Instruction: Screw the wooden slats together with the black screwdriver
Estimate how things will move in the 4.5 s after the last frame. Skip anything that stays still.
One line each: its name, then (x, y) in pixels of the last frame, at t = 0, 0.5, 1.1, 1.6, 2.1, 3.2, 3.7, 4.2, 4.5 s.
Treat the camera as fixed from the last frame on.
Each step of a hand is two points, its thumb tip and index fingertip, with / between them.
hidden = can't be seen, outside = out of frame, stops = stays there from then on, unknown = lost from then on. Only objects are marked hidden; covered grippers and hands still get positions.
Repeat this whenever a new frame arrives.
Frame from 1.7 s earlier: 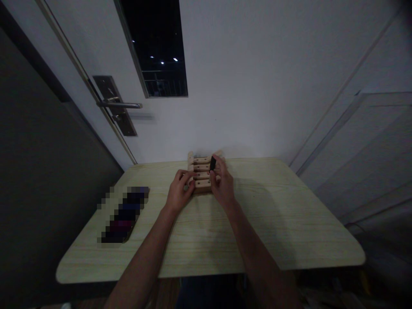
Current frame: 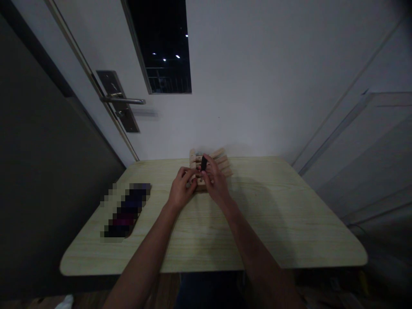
right hand: (203, 172)/(204, 155) (202, 172)/(202, 156) (197, 173)/(206, 156) (200, 174)/(199, 172) (200, 174)/(201, 170) (198, 175)/(201, 161) (199, 174)/(199, 175) (199, 173)/(205, 154) (203, 171)/(205, 154)

